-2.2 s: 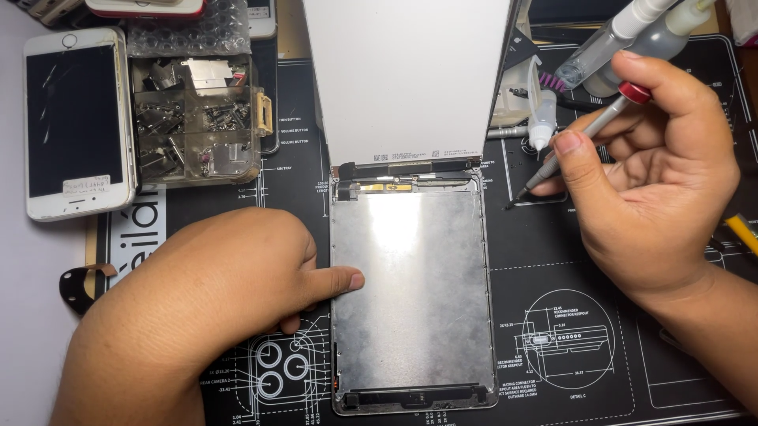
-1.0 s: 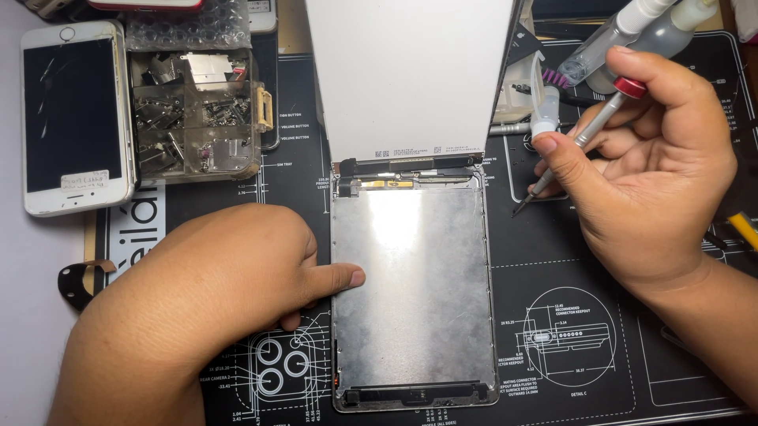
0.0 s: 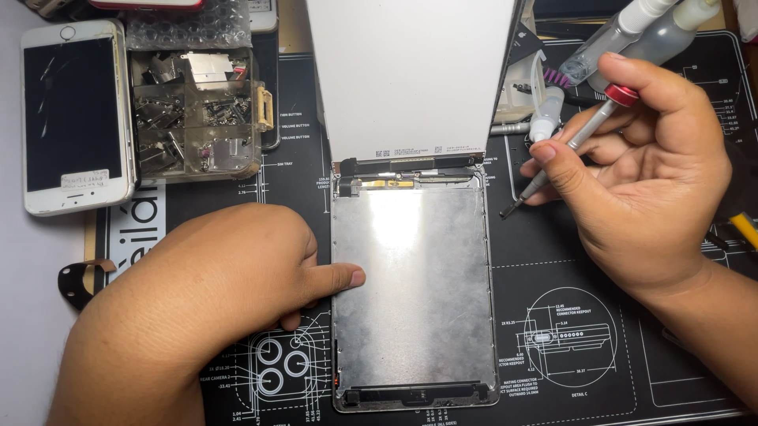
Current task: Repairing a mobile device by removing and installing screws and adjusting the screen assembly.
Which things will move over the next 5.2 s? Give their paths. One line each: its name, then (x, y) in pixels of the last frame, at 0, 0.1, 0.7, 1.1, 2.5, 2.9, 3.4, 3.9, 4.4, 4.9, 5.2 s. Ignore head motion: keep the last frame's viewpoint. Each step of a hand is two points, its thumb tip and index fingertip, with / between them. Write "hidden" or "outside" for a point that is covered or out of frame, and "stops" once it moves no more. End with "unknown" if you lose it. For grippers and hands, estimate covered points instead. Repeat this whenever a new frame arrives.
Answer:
silver precision screwdriver with red cap: (568, 148) (566, 153) (593, 184) (598, 247) (579, 254) (574, 250) (578, 254) (562, 309) (555, 315) (545, 324) (538, 330)
left hand: (361, 278)/(284, 325) (362, 279)/(284, 326) (343, 263)/(281, 296) (450, 282)/(441, 271) (451, 271)/(446, 272) (451, 272)/(445, 270) (450, 279)/(439, 271) (448, 290)/(437, 263) stops
right hand: (540, 146)/(609, 69) (548, 141)/(604, 70) (596, 173)/(657, 101) (608, 264)/(574, 226) (612, 250)/(532, 251) (593, 246)/(526, 247) (634, 239)/(542, 248) (581, 308)/(601, 290) (556, 314)/(571, 298) (532, 316)/(545, 308) (561, 341)/(542, 347)

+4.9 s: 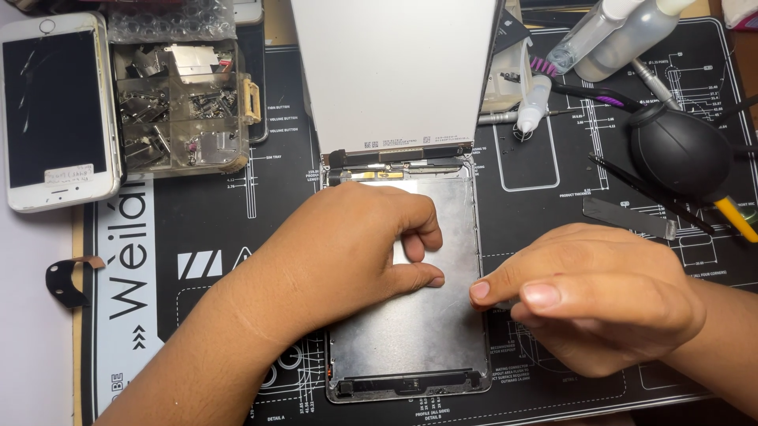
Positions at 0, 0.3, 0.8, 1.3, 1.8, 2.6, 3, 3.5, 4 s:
silver precision screwdriver with red cap: (531, 307) (525, 313) (528, 316) (525, 314) (532, 319) (537, 322) (535, 327) (530, 318) (570, 190)
left hand: (436, 281)/(425, 254) (436, 280)/(426, 254) (437, 281)/(427, 251) (436, 280)/(426, 250) (438, 280)/(428, 251) (439, 282)/(429, 252) (437, 280)/(427, 250) (435, 270)/(427, 250) (350, 116)/(350, 75)
right hand: (520, 301)/(530, 291) (547, 322)/(529, 329) (516, 350)/(537, 333) (512, 347)/(543, 335) (537, 336)/(546, 338) (546, 351)/(550, 334) (529, 351)/(522, 320) (517, 332)/(545, 324) (550, 205)/(587, 137)

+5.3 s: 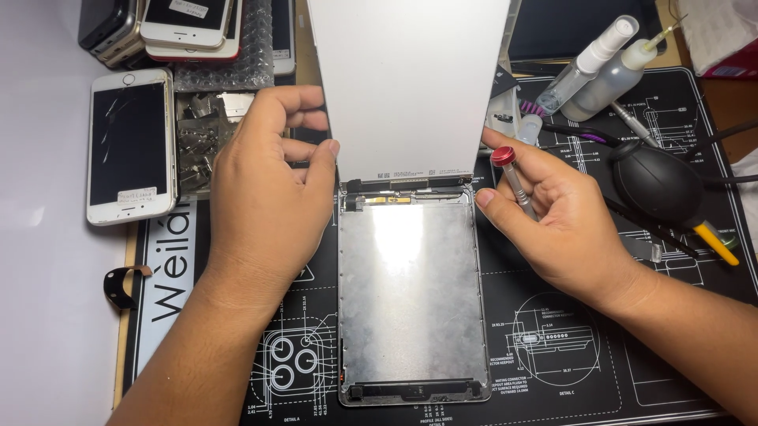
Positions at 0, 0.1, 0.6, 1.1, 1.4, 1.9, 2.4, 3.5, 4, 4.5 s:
silver precision screwdriver with red cap: (519, 192) (519, 191) (528, 188) (535, 189) (524, 208) (501, 242) (500, 249) (501, 337) (655, 153) (576, 149)
tablet LCD panel with silver back: (406, 80) (408, 80) (414, 88) (424, 147) (427, 252) (415, 288) stops
left hand: (325, 148)/(320, 103) (324, 148)/(317, 105) (329, 163)/(320, 146) (328, 196)/(339, 162) (315, 219)/(341, 203) (324, 265)/(352, 213) (327, 279)/(347, 201) (334, 260)/(342, 198) (363, 232)/(337, 207) (355, 226)/(344, 195)
right hand: (482, 196)/(479, 130) (483, 196)/(480, 130) (488, 187)/(482, 150) (494, 183)/(496, 190) (504, 214)/(487, 202) (491, 248)/(476, 228) (502, 251)/(470, 232) (478, 368)/(517, 327) (645, 142)/(667, 122) (555, 152)/(619, 104)

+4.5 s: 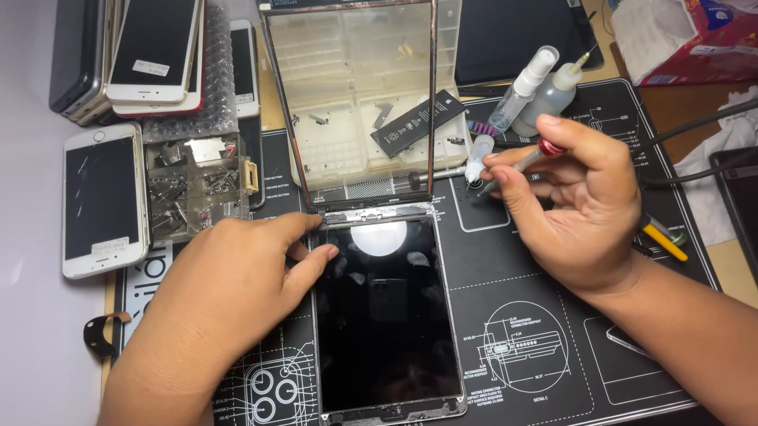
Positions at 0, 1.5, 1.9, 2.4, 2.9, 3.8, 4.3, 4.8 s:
silver precision screwdriver with red cap: (516, 169) (512, 170) (510, 180) (509, 177) (508, 179) (529, 409) (535, 417) (506, 409)
left hand: (326, 255)/(315, 226) (311, 247)/(296, 256) (310, 246)/(295, 259) (310, 246)/(296, 256) (311, 248)/(298, 256) (300, 280)/(308, 265) (315, 422)/(305, 350) (311, 420)/(314, 359)
right hand: (500, 173)/(547, 128) (496, 165)/(536, 111) (482, 176)/(526, 120) (483, 173)/(529, 118) (485, 177)/(531, 120) outside/(518, 424) outside/(497, 416) outside/(516, 412)

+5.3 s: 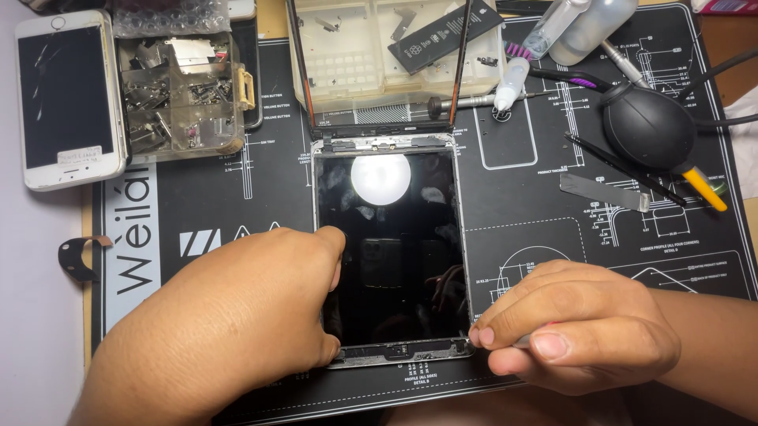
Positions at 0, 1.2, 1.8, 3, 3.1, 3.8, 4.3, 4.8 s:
silver precision screwdriver with red cap: (525, 342) (526, 358) (518, 373) (515, 385) (513, 386) (513, 374) stops
left hand: (311, 341)/(309, 305) (321, 351)/(317, 299) (325, 356)/(320, 295) (326, 356)/(322, 293) (328, 356)/(321, 295) (328, 357)/(320, 294) (325, 359)/(323, 294) (310, 182)/(317, 155)
right hand: (505, 362)/(540, 341) (502, 383)/(545, 387) (507, 387)/(544, 415) (529, 389)/(476, 366) (501, 391)/(485, 366) (499, 391)/(505, 367) (531, 387)/(496, 363) (515, 379)/(512, 368)

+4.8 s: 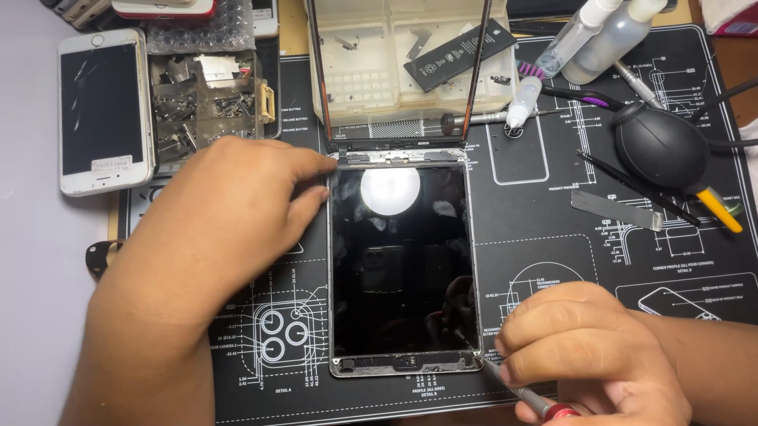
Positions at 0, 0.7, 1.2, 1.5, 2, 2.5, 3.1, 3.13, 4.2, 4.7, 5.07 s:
silver precision screwdriver with red cap: (521, 389) (515, 389) (510, 387) (510, 392) (639, 163) (588, 110) (582, 114) (581, 116) (590, 119) (552, 125) (546, 127)
left hand: (321, 192)/(329, 165) (326, 219)/(332, 165) (354, 183)/(339, 189) (333, 200)/(343, 185) (332, 196)/(332, 199) (324, 198)/(320, 205) (320, 200)/(316, 206) (321, 200)/(317, 206) (319, 200)/(313, 207) (322, 200)/(317, 205) (321, 200)/(319, 203)
right hand: (518, 392)/(515, 381) (527, 410)/(492, 372) (523, 392)/(491, 368) (501, 391)/(484, 370) (610, 166)/outside (563, 112)/(657, 60) (574, 116)/(662, 53) (573, 116)/(655, 52) (587, 123)/(682, 57) (548, 135)/(623, 84) (546, 133)/(616, 81)

